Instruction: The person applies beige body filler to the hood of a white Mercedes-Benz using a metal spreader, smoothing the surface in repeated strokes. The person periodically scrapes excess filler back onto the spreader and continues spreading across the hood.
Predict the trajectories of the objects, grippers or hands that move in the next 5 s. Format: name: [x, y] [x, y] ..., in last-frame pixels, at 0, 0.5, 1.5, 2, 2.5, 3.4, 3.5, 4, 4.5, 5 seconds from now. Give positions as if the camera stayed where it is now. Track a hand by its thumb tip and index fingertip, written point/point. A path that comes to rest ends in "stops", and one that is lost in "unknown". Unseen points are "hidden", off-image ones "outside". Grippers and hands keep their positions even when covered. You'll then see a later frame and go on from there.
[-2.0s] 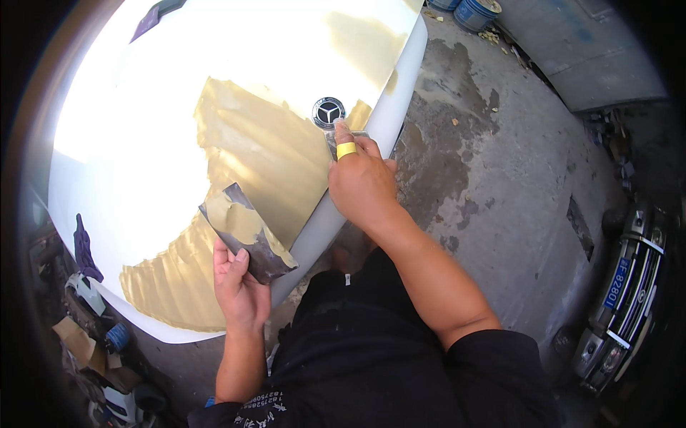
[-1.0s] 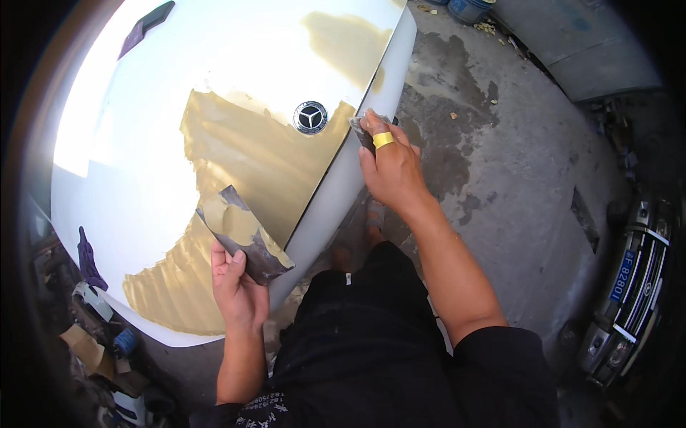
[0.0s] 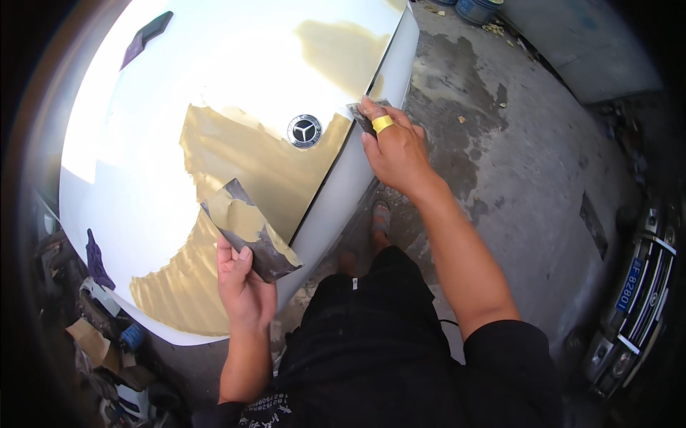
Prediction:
metal plate with blob of beige filler: [251, 230] [248, 236] [261, 234] [227, 234] [196, 238] [289, 279] [298, 283] [381, 258] [394, 245] [398, 239]
metal spreader: [371, 118] [367, 126] [317, 237] [307, 214] [335, 151] [244, 83] [242, 93] [236, 119] [238, 126] [238, 117]
left hand: [243, 251]/[236, 219] [244, 256]/[235, 229] [252, 254]/[245, 223] [233, 260]/[213, 232] [209, 265]/[183, 246] [303, 294]/[280, 293] [315, 296]/[292, 297] [401, 263]/[381, 274] [414, 246]/[395, 262] [419, 240]/[398, 256]
right hand: [369, 138]/[366, 101] [366, 149]/[363, 114] [337, 276]/[327, 224] [329, 244]/[291, 216] [355, 190]/[320, 135] [269, 86]/[259, 115] [267, 96]/[262, 121] [262, 110]/[266, 134] [259, 118]/[270, 136] [258, 105]/[263, 139]

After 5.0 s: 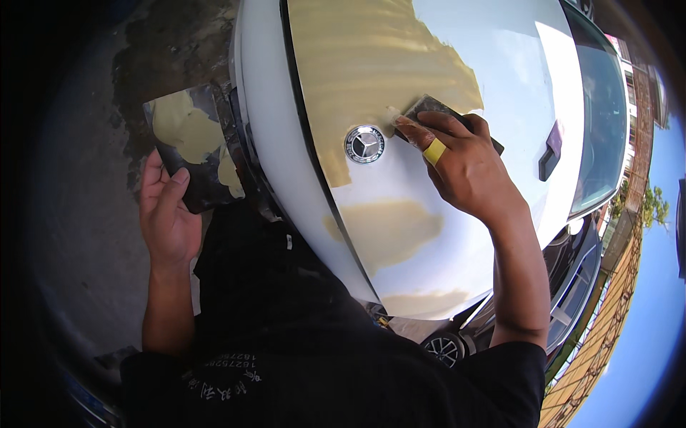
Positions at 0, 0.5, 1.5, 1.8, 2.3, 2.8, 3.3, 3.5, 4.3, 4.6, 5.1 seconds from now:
metal plate with blob of beige filler: [194, 148] [191, 153] [193, 145] [204, 132] [199, 120] [201, 118] [208, 114] [214, 108] [222, 89] [214, 98] [211, 92]
metal spreader: [445, 127] [438, 113] [431, 132] [457, 138] [460, 167] [467, 151] [475, 140] [483, 149] [482, 154] [479, 88] [488, 78]
left hand: [176, 172]/[177, 134] [174, 179]/[173, 143] [175, 169]/[177, 134] [183, 155]/[189, 119] [177, 142]/[184, 106] [180, 139]/[189, 104] [186, 135]/[196, 101] [191, 126]/[201, 92] [198, 107]/[212, 73] [191, 114]/[201, 84] [187, 108]/[199, 78]
right hand: [433, 148]/[405, 120] [425, 130]/[386, 114] [430, 159]/[421, 117] [454, 164]/[452, 121] [450, 181]/[446, 136] [465, 174]/[462, 134] [478, 163]/[475, 128] [487, 170]/[484, 134] [484, 171]/[484, 136] [485, 105]/[485, 80] [500, 94]/[493, 66]

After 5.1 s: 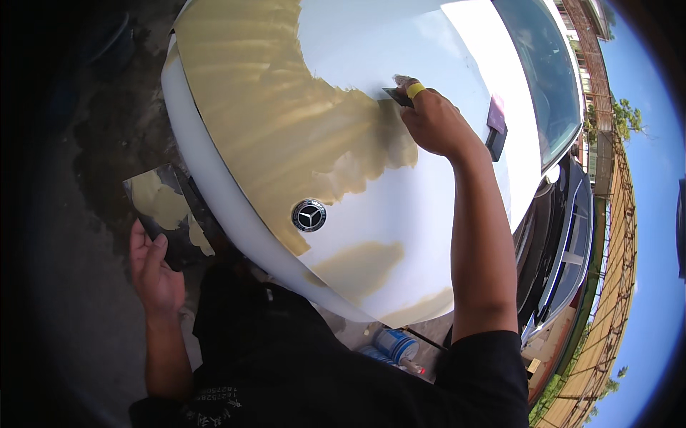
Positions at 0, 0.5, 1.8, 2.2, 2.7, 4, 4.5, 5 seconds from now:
metal plate with blob of beige filler: [169, 216] [180, 216] [172, 233] [164, 245] [175, 242] [197, 247] [204, 248] [209, 252]
metal spreader: [401, 97] [397, 182] [387, 208] [352, 155] [380, 202] [358, 163] [378, 197] [372, 180]
left hand: [158, 238]/[155, 207] [168, 240]/[166, 203] [160, 256]/[154, 222] [157, 268]/[150, 237] [167, 266]/[159, 233] [188, 276]/[177, 237] [194, 277]/[184, 237] [200, 278]/[192, 238]
right hand: [416, 110]/[403, 81] [399, 205]/[393, 170] [379, 219]/[360, 179] [339, 180]/[306, 157] [378, 223]/[348, 191] [350, 187]/[316, 177] [362, 218]/[339, 193] [368, 201]/[351, 165]

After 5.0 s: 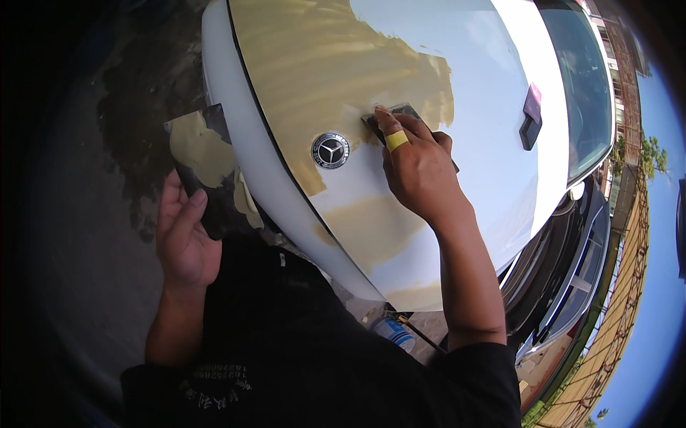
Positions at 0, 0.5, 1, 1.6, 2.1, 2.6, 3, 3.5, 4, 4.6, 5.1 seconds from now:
metal plate with blob of beige filler: [213, 171] [212, 168] [210, 151] [221, 120] [239, 90] [235, 74] [238, 71] [271, 60] [339, 87] [312, 62] [290, 53]
metal spreader: [403, 129] [417, 130] [413, 173] [421, 153] [471, 97] [437, 117] [443, 83] [415, 188] [417, 168] [453, 151] [430, 126]
left hand: [196, 196]/[199, 154] [195, 191]/[198, 153] [190, 171]/[197, 134] [201, 135]/[211, 102] [218, 100]/[233, 72] [213, 81]/[230, 60] [216, 78]/[234, 58] [248, 66]/[270, 46] [319, 95]/[332, 70] [288, 75]/[303, 47] [266, 62]/[284, 41]
right hand: [395, 152]/[383, 111] [413, 154]/[403, 111] [400, 190]/[388, 150] [408, 165]/[404, 128] [473, 113]/[475, 86] [427, 119]/[416, 88] [453, 99]/[452, 76] [398, 201]/[405, 161] [382, 198]/[418, 146] [449, 168]/[465, 142] [430, 137]/[443, 125]

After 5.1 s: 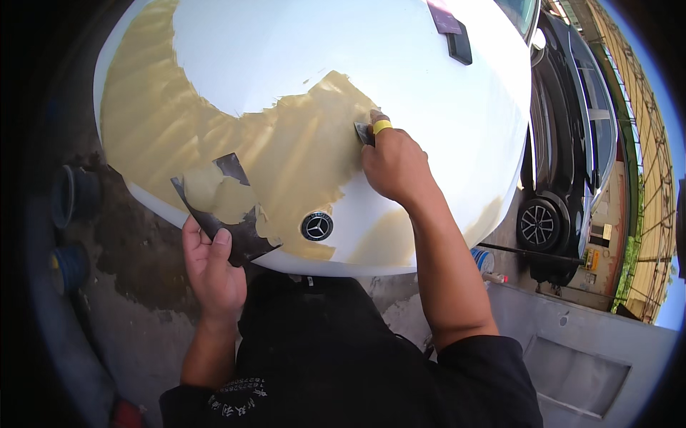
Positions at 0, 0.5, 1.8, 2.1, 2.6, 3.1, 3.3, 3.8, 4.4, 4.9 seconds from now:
metal plate with blob of beige filler: [225, 209] [229, 203] [225, 212] [221, 210] [219, 209] [212, 220] [209, 224] [209, 225] [222, 217] [311, 251]
metal spreader: [370, 135] [362, 208] [364, 191] [392, 148] [381, 204] [353, 90] [350, 159] [375, 110] [376, 197] [379, 293]
left hand: [220, 234]/[212, 202] [223, 228]/[215, 193] [217, 232]/[213, 199] [214, 233]/[209, 198] [213, 230]/[206, 194] [206, 242]/[199, 209] [204, 245]/[196, 213] [205, 246]/[196, 216] [215, 237]/[208, 204] [303, 272]/[296, 233]
right hand: [376, 149]/[380, 120] [356, 229]/[356, 189] [357, 210]/[348, 174] [395, 168]/[398, 129] [373, 224]/[364, 183] [370, 105]/[365, 75] [346, 177]/[328, 136] [380, 132]/[368, 97] [369, 214]/[352, 186] [377, 317]/[384, 292]

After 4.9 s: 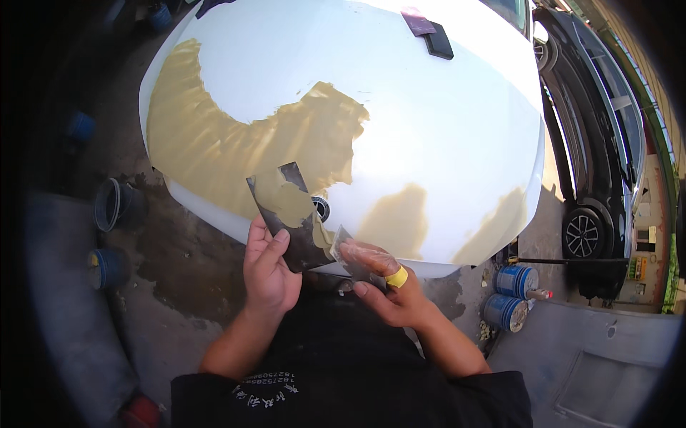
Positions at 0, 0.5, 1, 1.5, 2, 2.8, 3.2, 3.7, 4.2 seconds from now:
metal plate with blob of beige filler: [292, 216] [345, 283] [393, 331] [319, 376] [302, 381] [346, 374] [347, 351] [235, 279] [222, 234]
metal spreader: [355, 259] [428, 318] [405, 331] [348, 361] outside [418, 382] [390, 357] [403, 263] [392, 197]
left hand: [283, 233]/[281, 202] [342, 310]/[327, 277] [379, 360]/[389, 324] [313, 386]/[329, 362] [285, 382]/[300, 363] [335, 383]/[336, 363] [333, 363]/[332, 344] [225, 290]/[222, 266] [212, 242]/[215, 220]
right hand: [358, 289]/[355, 253] [445, 322]/[447, 278] [415, 334]/[434, 285] [360, 368]/[389, 314] outside [406, 388]/[419, 394] [384, 370]/[384, 361] [400, 278]/[410, 247] [395, 216]/[397, 184]

